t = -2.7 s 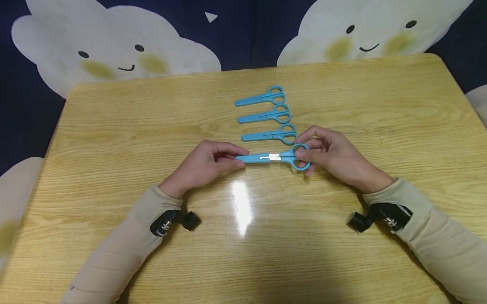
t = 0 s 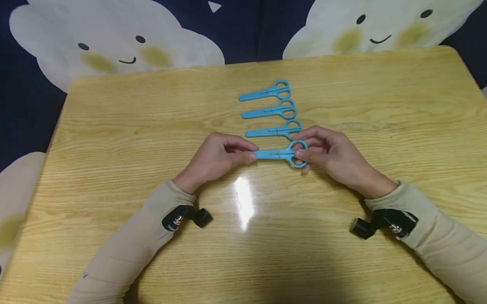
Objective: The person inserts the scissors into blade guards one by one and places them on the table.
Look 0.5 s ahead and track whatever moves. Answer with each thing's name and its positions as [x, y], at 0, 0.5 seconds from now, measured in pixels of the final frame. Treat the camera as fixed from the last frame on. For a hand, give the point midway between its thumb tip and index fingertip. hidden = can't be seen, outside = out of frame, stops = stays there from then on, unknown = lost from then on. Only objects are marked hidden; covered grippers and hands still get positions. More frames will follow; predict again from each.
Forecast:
right hand: [296, 146] [293, 157]

